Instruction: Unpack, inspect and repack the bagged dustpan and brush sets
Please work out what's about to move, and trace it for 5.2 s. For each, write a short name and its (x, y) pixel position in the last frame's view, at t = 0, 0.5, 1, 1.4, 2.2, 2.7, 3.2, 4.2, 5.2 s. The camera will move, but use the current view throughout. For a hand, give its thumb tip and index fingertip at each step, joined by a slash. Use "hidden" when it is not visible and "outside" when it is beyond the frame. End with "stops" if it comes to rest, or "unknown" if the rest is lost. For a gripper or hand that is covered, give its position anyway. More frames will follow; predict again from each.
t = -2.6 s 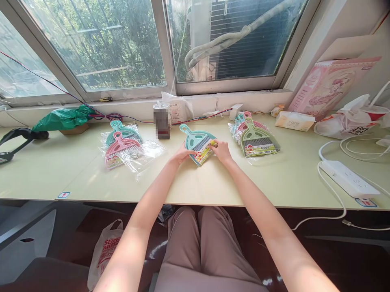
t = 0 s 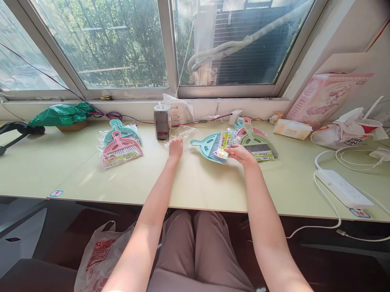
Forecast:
teal dustpan and brush set: (213, 147) (206, 146) (205, 142) (205, 138) (216, 133) (212, 133) (209, 135) (216, 136) (219, 135)
clear plastic bag: (181, 136) (181, 136) (189, 127) (199, 131) (214, 132) (210, 134) (208, 135) (214, 137) (218, 135)
left hand: (182, 140)/(183, 139) (187, 140)/(188, 134) (197, 139)/(196, 128) (197, 136)/(198, 135) (212, 142)/(214, 142) (213, 148)/(220, 143) (212, 148)/(218, 144) (214, 151)/(220, 148) (215, 150)/(222, 147)
right hand: (223, 150)/(225, 146) (211, 150)/(213, 146) (206, 148)/(209, 147) (208, 146)/(211, 145) (218, 146)/(221, 142) (214, 146)/(216, 142) (211, 146)/(211, 143) (216, 145)/(219, 144) (219, 144)/(221, 143)

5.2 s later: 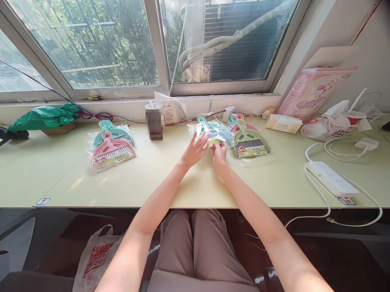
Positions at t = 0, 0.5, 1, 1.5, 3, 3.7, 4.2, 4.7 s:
teal dustpan and brush set: (213, 132) (210, 132) (205, 133) (209, 133) (192, 139) (201, 141) (204, 139) (202, 135)
clear plastic bag: (211, 133) (209, 132) (204, 133) (209, 134) (191, 140) (200, 142) (203, 140) (202, 137)
left hand: (209, 148)/(216, 145) (201, 139)/(191, 132) (206, 146)/(197, 138) (209, 150)/(199, 138) (188, 144)/(187, 140) (194, 152)/(192, 149) (193, 148)/(195, 143) (195, 146)/(194, 136)
right hand: (213, 141)/(215, 141) (213, 142)/(216, 140) (211, 141)/(211, 140) (222, 138)/(215, 139) (211, 142)/(208, 135) (213, 140)/(213, 141) (215, 144)/(215, 137) (211, 140)/(211, 134)

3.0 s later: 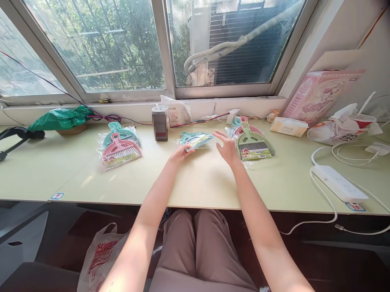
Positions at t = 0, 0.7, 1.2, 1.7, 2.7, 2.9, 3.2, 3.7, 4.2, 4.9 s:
teal dustpan and brush set: (196, 140) (204, 143) (208, 140) (206, 137) (317, 145) (312, 146) (277, 152) (256, 143) (252, 136) (252, 133)
clear plastic bag: (195, 141) (204, 144) (207, 141) (206, 138) (316, 147) (311, 149) (276, 154) (256, 145) (252, 137) (252, 135)
left hand: (192, 146)/(191, 141) (197, 153)/(196, 150) (197, 149)/(199, 145) (199, 148)/(198, 138) (250, 160)/(252, 153) (244, 152)/(246, 154) (245, 148)/(245, 149) (236, 141)/(233, 138) (245, 146)/(234, 133) (244, 139)/(228, 132)
right hand: (214, 144)/(211, 137) (216, 142)/(216, 143) (219, 146)/(218, 139) (215, 142)/(215, 136) (324, 163)/(328, 157) (320, 165)/(324, 160) (289, 160)/(291, 158) (267, 150)/(269, 146) (261, 142)/(265, 137) (261, 139)/(267, 134)

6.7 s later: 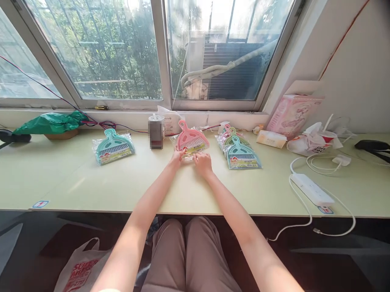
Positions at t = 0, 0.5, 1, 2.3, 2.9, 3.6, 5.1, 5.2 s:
pink dustpan: (191, 139) (192, 144) (191, 146) (208, 147) (206, 144) (184, 144) (167, 134) (170, 137)
pink hand brush: (191, 141) (192, 146) (191, 149) (208, 148) (207, 147) (185, 147) (205, 150) (204, 148)
clear plastic bag: (190, 144) (190, 149) (189, 150) (184, 147) (181, 155) (189, 156) stops
yellow printed label card: (194, 149) (195, 153) (194, 157) (215, 149) (217, 145) (204, 162) (211, 169) (211, 169)
left hand: (189, 148)/(182, 142) (186, 150)/(189, 147) unknown
right hand: (194, 156)/(193, 160) (196, 152)/(199, 151) (195, 156)/(196, 157) (218, 146)/(217, 149) (217, 146)/(216, 147) (206, 153)/(207, 145) (202, 146)/(205, 149) (203, 145)/(204, 147)

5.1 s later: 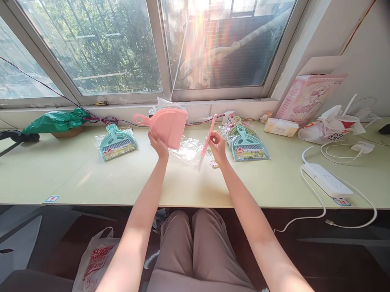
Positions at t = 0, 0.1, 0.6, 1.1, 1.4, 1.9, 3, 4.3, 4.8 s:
pink dustpan: (168, 127) (171, 129) (180, 151) (183, 159) (183, 159) (183, 159) (181, 151) (201, 156) (201, 157)
pink hand brush: (208, 141) (206, 140) (212, 148) (210, 160) (211, 159) (211, 159) (210, 158) (200, 153) (200, 154)
left hand: (160, 131)/(165, 126) (156, 130)/(159, 125) (174, 140)/(170, 144) (167, 145)/(169, 145) (165, 148)/(168, 148) (167, 149)/(169, 150) (173, 140)/(172, 141) (198, 145)/(199, 146) (199, 146)/(200, 145)
right hand: (205, 137)/(208, 140) (206, 136)/(207, 139) (213, 140)/(216, 142) (212, 149)/(216, 151) (219, 143)/(217, 144) (218, 143)/(216, 144) (217, 147)/(213, 148) (200, 142)/(201, 140) (200, 142)/(202, 142)

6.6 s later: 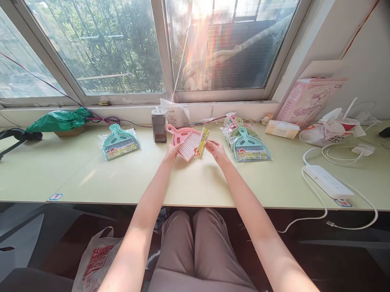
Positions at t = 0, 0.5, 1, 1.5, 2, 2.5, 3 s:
pink dustpan: (186, 140) (191, 141) (191, 141) (198, 142) (194, 139) (201, 141) (204, 147)
pink hand brush: (187, 143) (191, 143) (191, 144) (197, 143) (194, 139) (200, 142) (204, 147)
clear plastic bag: (193, 156) (193, 156) (193, 156) (193, 156) (193, 156) (181, 151) (172, 148)
yellow printed label card: (202, 144) (206, 152) (205, 145) (205, 147) (202, 145) (207, 144) (213, 148)
left hand: (186, 142)/(183, 137) (191, 144)/(189, 136) (193, 143)/(191, 136) (200, 151)/(196, 137) (196, 149)/(193, 135) unknown
right hand: (206, 141)/(208, 142) (202, 145)/(205, 144) (206, 141)/(210, 143) (211, 143)/(212, 146) (202, 143)/(204, 142) (206, 143)/(208, 143) (215, 147)/(217, 145)

